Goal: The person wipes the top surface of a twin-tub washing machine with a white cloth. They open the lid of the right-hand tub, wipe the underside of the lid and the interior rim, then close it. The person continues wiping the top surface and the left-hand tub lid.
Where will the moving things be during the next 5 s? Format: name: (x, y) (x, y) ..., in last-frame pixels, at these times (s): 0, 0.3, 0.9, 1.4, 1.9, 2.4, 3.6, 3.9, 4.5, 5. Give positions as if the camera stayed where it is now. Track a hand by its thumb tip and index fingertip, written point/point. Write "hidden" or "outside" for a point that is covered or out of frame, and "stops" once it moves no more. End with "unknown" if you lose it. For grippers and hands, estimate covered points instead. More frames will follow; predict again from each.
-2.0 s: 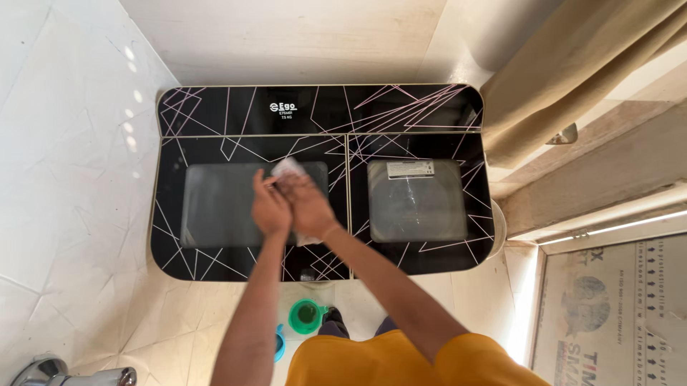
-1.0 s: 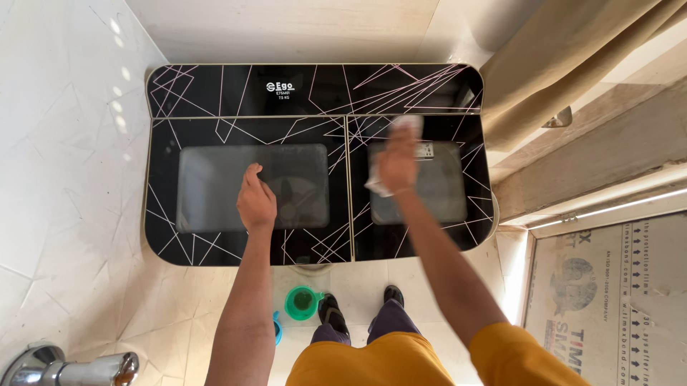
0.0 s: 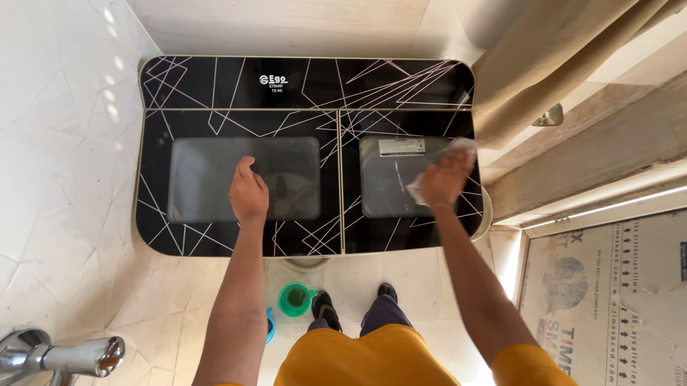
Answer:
white cloth: (442, 172) (335, 166) (414, 164) (365, 138) (314, 175) (321, 132) (249, 125) (161, 151) (204, 209) (369, 197)
left hand: (252, 172)/(249, 160) (250, 173)/(248, 160) (247, 175)/(245, 161) (248, 173)/(246, 158) (302, 172)/(286, 158) (319, 141)/(310, 117) (252, 142)/(238, 119) (170, 164)/(143, 148) (220, 220)/(191, 210) (382, 216)/(362, 195)
right hand: (434, 163)/(455, 147) (322, 178)/(332, 150) (407, 169)/(414, 138) (352, 139)/(366, 112) (324, 187)/(319, 159) (370, 159)/(365, 141) (362, 163)/(363, 143) (358, 163)/(361, 143) (377, 168)/(372, 156) (467, 187)/(463, 177)

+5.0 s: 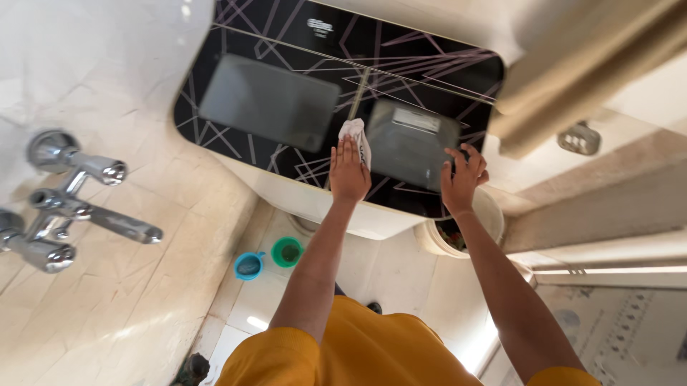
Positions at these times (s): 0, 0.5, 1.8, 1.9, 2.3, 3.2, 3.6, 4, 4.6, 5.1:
white cloth: (355, 142) (404, 187) (365, 136) (399, 136) (432, 144) (382, 122) (422, 122) (329, 102) (422, 131) (342, 94)
left hand: (361, 163)/(351, 137) (396, 204)/(394, 177) (291, 123)/(294, 113) (288, 116)/(292, 105) (283, 110)/(286, 99) stops
right hand: (446, 165)/(446, 154) (471, 207)/(470, 194) (352, 132)/(357, 106) (385, 131)/(397, 109) (426, 122)/(444, 114) (377, 117)/(388, 97) (418, 99)/(444, 99) (307, 95)/(326, 73) (415, 117)/(434, 98) (330, 88)/(346, 71)

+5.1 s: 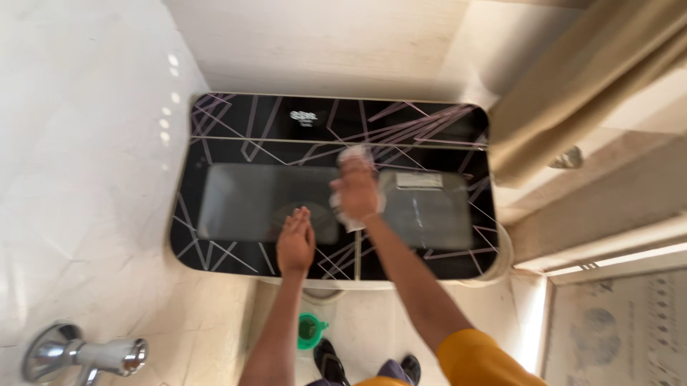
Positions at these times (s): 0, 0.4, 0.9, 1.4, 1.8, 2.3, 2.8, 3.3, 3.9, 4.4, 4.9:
white cloth: (355, 184) (389, 202) (436, 175) (316, 194) (414, 166) (366, 110) (224, 115) (200, 163) (249, 221) (363, 210) (454, 217)
left hand: (307, 223)/(306, 210) (305, 225)/(305, 213) (308, 225)/(307, 211) (300, 222)/(299, 207) (221, 219)/(205, 208) (210, 230)/(198, 221) (219, 227)/(201, 218) (209, 227)/(192, 222) (218, 224)/(192, 218) (227, 221)/(201, 217) (273, 232)/(246, 224)
right hand: (342, 183)/(353, 161) (373, 203)/(373, 180) (428, 155)/(452, 147) (298, 203)/(294, 175) (394, 159)/(411, 137) (351, 90)/(381, 81) (195, 103)/(210, 76) (174, 174)/(178, 145) (236, 233)/(222, 209) (348, 217)/(346, 189) (436, 216)/(445, 190)

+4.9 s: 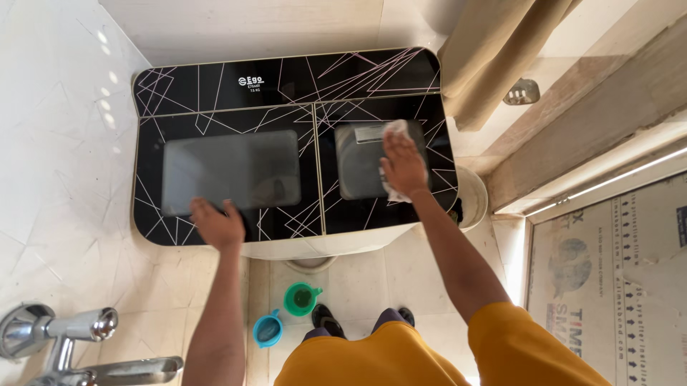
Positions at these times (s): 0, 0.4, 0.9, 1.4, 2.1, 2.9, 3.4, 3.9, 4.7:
white cloth: (400, 158) (442, 196) (439, 203) (439, 204) (459, 182) (469, 88) (477, 37) (483, 13) outside
small black windowed washer lid: (384, 162) (384, 162) (389, 165) (385, 167) (403, 160) (404, 97) (399, 64) (399, 57) (392, 54)
left hand: (227, 201)/(199, 197) (375, 228)/(355, 188) (394, 237)/(398, 199) (390, 239)/(406, 199) (412, 224)/(417, 163) (405, 90)/(367, 80) (383, 13)/outside (386, 0)/outside outside/(326, 11)
right hand: (383, 159)/(388, 133) (440, 168)/(454, 145) (445, 173)/(456, 177) (447, 174)/(449, 187) (473, 156)/(463, 166) (491, 69)/(498, 65) (494, 20)/(518, 11) (481, 10)/outside (402, 9)/outside

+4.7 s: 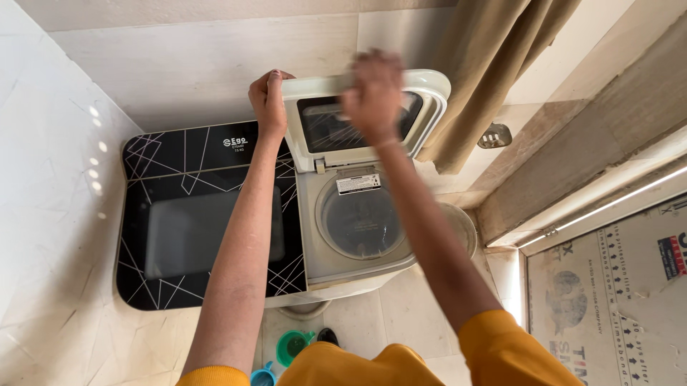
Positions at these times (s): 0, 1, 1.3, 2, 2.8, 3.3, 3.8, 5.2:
white cloth: (370, 75) (381, 85) (421, 82) (424, 114) (333, 114) (402, 118) (349, 119) (367, 167)
small black windowed washer lid: (357, 120) (357, 122) (354, 121) (360, 123) (372, 124) (368, 121) (370, 118) (369, 111)
left hand: (276, 72)/(292, 88) (269, 73)/(283, 92) (271, 73)/(284, 93) (271, 72)/(285, 92) (293, 71)/(304, 83) (306, 48)/(305, 61) (307, 51)/(303, 67) (300, 39)/(296, 56)
right hand: (359, 86)/(354, 72) (377, 74)/(383, 72) (416, 79)/(422, 64) (452, 111)/(450, 100) (291, 130)/(299, 106) (365, 132)/(387, 106) (305, 133)/(336, 109) (377, 174)/(361, 167)

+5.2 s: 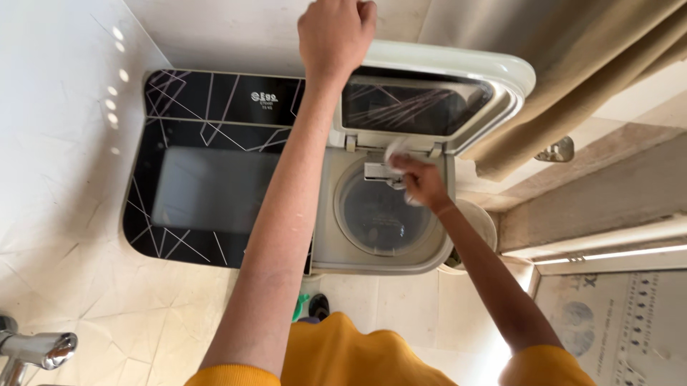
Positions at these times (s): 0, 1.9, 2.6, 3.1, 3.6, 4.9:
white cloth: (400, 163) (338, 205) (399, 218) (400, 228) (432, 205) (383, 163)
small black windowed washer lid: (419, 101) hidden hidden (413, 123) (411, 103) (411, 103)
right hand: (409, 174)/(394, 161) (341, 222)/(332, 199) (409, 241)/(398, 215) (410, 249)/(401, 225) (421, 222)/(436, 197) (375, 172)/(379, 151)

